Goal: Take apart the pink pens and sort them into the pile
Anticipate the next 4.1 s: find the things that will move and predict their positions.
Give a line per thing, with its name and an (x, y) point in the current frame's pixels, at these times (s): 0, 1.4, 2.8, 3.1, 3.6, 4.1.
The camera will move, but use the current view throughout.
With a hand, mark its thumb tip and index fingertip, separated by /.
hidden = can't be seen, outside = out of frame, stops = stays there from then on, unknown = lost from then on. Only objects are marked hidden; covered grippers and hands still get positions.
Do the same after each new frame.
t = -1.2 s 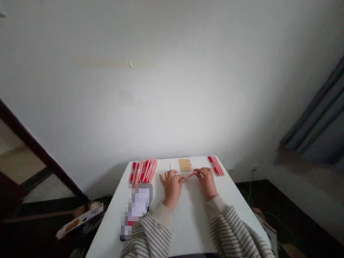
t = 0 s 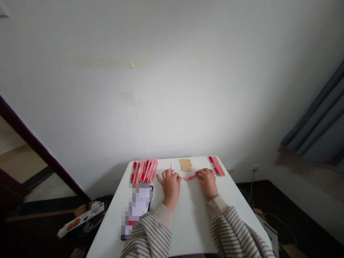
pink pen barrel: (192, 177) (189, 179) (185, 180) stops
pink pen grip section: hidden (172, 174) (172, 174) (172, 174) (172, 174) (180, 174)
white pen refill: (172, 168) (172, 168) (172, 168) (172, 168) (172, 166) (186, 170)
small pink pen tip: (184, 178) (177, 175) stops
left hand: (180, 179)/(179, 178) (176, 176)/(175, 176) (173, 175)/(171, 176) (172, 174)/(170, 177) (172, 174)/(171, 176) (179, 175)/(178, 175)
right hand: (199, 175)/(195, 173) (192, 176)/(189, 175) (187, 178)/(184, 174) (194, 176)/(191, 175) (194, 176)/(191, 175) (194, 173)/(192, 166)

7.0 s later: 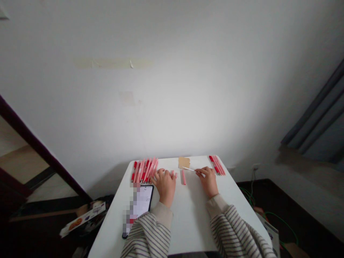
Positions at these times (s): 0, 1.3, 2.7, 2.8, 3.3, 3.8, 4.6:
left hand: (172, 172)/(169, 175) (179, 175)/(179, 175) (187, 175)/(187, 174) (187, 175)/(187, 174) (186, 175)/(186, 174) (171, 176)/(171, 173) (172, 181)/(171, 178)
right hand: (197, 171)/(195, 171) (201, 172)/(198, 171) (197, 178)/(195, 175) (197, 178)/(195, 176) (199, 176)/(196, 175) (202, 177)/(194, 172) (199, 175)/(194, 172)

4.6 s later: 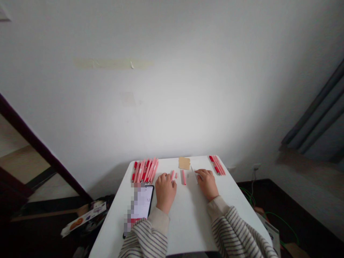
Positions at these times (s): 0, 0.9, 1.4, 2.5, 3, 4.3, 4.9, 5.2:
pink pen grip section: (173, 175) (173, 175) (175, 176) (177, 173) (178, 173) stops
small pink pen tip: (177, 176) (179, 176) (183, 176) (189, 170) (187, 171) (184, 174) stops
left hand: (172, 182)/(172, 178) (175, 181)/(173, 179) (175, 182)/(173, 179) (177, 176)/(177, 175) (178, 176)/(179, 175) (182, 177)/(182, 176) stops
right hand: (199, 175)/(194, 172) (183, 177)/(179, 175) (184, 175)/(180, 171) (192, 172)/(188, 170) (190, 172)/(186, 171) (187, 175)/(185, 176) stops

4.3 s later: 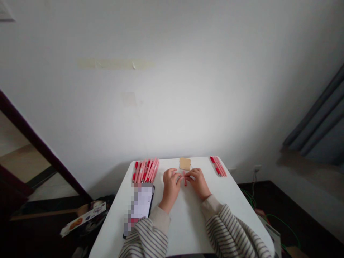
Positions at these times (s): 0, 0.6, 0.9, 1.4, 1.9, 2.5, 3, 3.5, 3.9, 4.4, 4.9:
pink pen barrel: (185, 180) (185, 180) (185, 180) (185, 180) (185, 180) (185, 181) (184, 180) (189, 172) (189, 170) (188, 172) (185, 173)
right hand: (186, 176)/(184, 176) (185, 174)/(183, 175) (186, 174)/(184, 175) (186, 174)/(185, 174) (188, 174)/(185, 173) (188, 179)/(182, 177) (187, 178)/(183, 177) (191, 171)/(188, 169) (192, 170)/(190, 169) (191, 171)/(189, 170) (189, 173)/(186, 170)

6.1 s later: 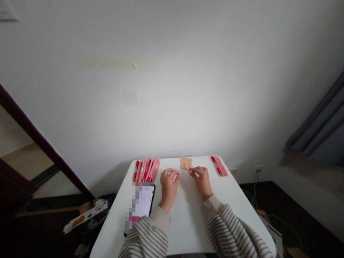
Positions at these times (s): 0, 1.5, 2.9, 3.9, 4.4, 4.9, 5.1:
pink pen barrel: (188, 169) (183, 181) stops
right hand: (191, 170)/(188, 170) (186, 177)/(180, 179) (192, 176)/(187, 175) (189, 173)/(186, 173) (188, 174)/(187, 173) (189, 173)/(189, 171) (193, 173)/(192, 169)

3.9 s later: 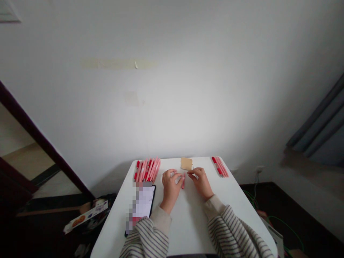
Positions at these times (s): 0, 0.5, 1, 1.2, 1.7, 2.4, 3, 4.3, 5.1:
right hand: (189, 173)/(187, 173) (189, 174)/(188, 173) (190, 174)/(189, 172) (194, 173)/(193, 169) (198, 174)/(196, 172) (199, 173)/(196, 170) (195, 172)/(192, 171) (192, 173)/(190, 172) (191, 173)/(188, 172)

